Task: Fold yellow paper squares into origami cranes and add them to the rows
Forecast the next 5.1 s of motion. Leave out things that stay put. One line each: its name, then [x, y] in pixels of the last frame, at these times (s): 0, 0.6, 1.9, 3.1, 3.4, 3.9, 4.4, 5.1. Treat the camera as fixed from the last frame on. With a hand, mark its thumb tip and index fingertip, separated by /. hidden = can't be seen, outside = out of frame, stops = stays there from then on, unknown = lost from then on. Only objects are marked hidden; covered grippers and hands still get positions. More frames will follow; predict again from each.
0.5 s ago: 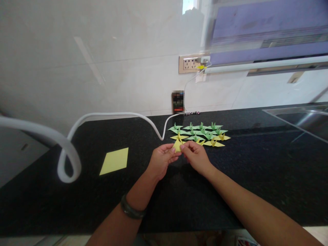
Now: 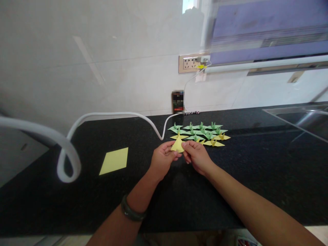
partly folded yellow origami paper: [177, 146] [176, 147] [178, 152] [178, 148] [178, 148] [172, 149] [175, 152] [181, 152]
left hand: [180, 152]/[177, 143] [174, 147]/[176, 145] [173, 144]/[179, 150] [173, 146]/[179, 148] [175, 149]/[180, 147] [170, 144]/[175, 143] [177, 150]/[178, 146] [178, 149]/[181, 146]
right hand: [183, 144]/[185, 151] [183, 145]/[181, 150] [182, 148]/[181, 152] [181, 154]/[175, 151] [180, 155]/[173, 153] [176, 166]/[170, 155] [179, 151]/[181, 143] [183, 146]/[182, 150]

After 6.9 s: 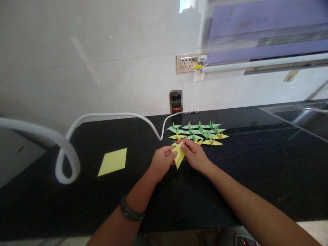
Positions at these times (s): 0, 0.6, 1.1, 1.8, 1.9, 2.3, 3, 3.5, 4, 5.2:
partly folded yellow origami paper: [179, 154] [175, 150] [172, 147] [174, 151] [174, 151] [175, 152] [176, 154] [176, 154] [175, 152] [172, 150]
left hand: [179, 152]/[180, 149] [176, 150]/[175, 150] [175, 150]/[171, 145] [178, 151]/[176, 149] [178, 151]/[176, 150] [178, 152]/[176, 151] [179, 154]/[177, 153] [179, 154]/[177, 153] [179, 154]/[177, 151] [177, 152]/[173, 146]
right hand: [182, 146]/[176, 144] [184, 142]/[179, 141] [177, 152]/[177, 149] [179, 148]/[177, 149] [178, 148]/[176, 150] [177, 149]/[175, 149] [179, 147]/[178, 149] [181, 145]/[179, 149] [177, 152]/[178, 152] [179, 150]/[178, 151]

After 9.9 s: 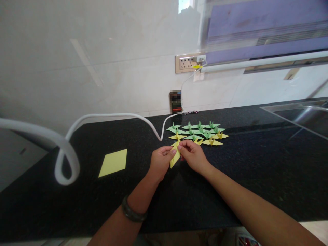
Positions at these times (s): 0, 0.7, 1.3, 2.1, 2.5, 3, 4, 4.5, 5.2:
partly folded yellow origami paper: [175, 154] [175, 156] [177, 156] [177, 156] [170, 145] [171, 148] [177, 160] [177, 159] [177, 144]
left hand: [177, 151]/[176, 149] [177, 151]/[176, 151] [179, 152]/[179, 153] [179, 153]/[178, 156] [171, 148]/[166, 142] [170, 146]/[171, 145] [180, 156]/[179, 160] [181, 157]/[180, 156] [173, 146]/[179, 153]
right hand: [178, 147]/[179, 148] [179, 147]/[178, 150] [177, 148]/[177, 150] [183, 142]/[179, 149] [181, 144]/[181, 148] [174, 156]/[176, 161] [178, 148]/[183, 154] [180, 146]/[185, 153] [184, 146]/[181, 144]

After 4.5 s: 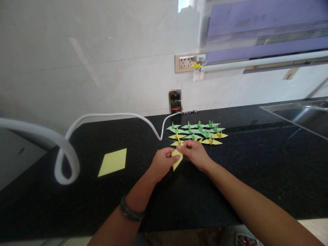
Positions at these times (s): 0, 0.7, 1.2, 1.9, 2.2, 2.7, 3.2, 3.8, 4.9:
partly folded yellow origami paper: [177, 158] [176, 143] [171, 146] [175, 150] [178, 157] [176, 147] stops
left hand: [181, 156]/[179, 155] [173, 145]/[178, 152] [171, 146]/[176, 147] [174, 149]/[177, 150] [180, 156]/[181, 155] [177, 153]/[178, 150] [176, 150]/[178, 149] [175, 150]/[177, 152] [177, 150]/[178, 152]
right hand: [179, 146]/[184, 152] [183, 145]/[180, 144] [179, 150]/[175, 145] [183, 149]/[175, 144] [181, 151]/[173, 147] [182, 148]/[180, 137] [182, 143]/[180, 142] [182, 143]/[178, 145] [181, 145]/[178, 145]

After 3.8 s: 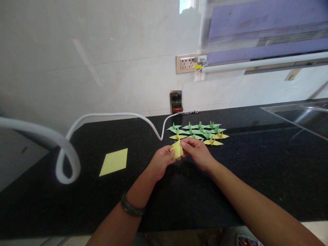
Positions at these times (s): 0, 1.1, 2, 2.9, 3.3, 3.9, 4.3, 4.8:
left hand: [176, 151]/[178, 152] [177, 150]/[179, 152] [176, 150]/[179, 148] [175, 153]/[180, 147] [175, 153]/[179, 146] [174, 151]/[177, 144] [176, 152]/[178, 144] [180, 153]/[180, 146]
right hand: [182, 144]/[179, 145] [182, 145]/[179, 145] [183, 142]/[180, 145] [182, 146]/[181, 150] [182, 146]/[181, 149] [181, 148]/[181, 151] [180, 151]/[179, 151] [181, 149]/[178, 150]

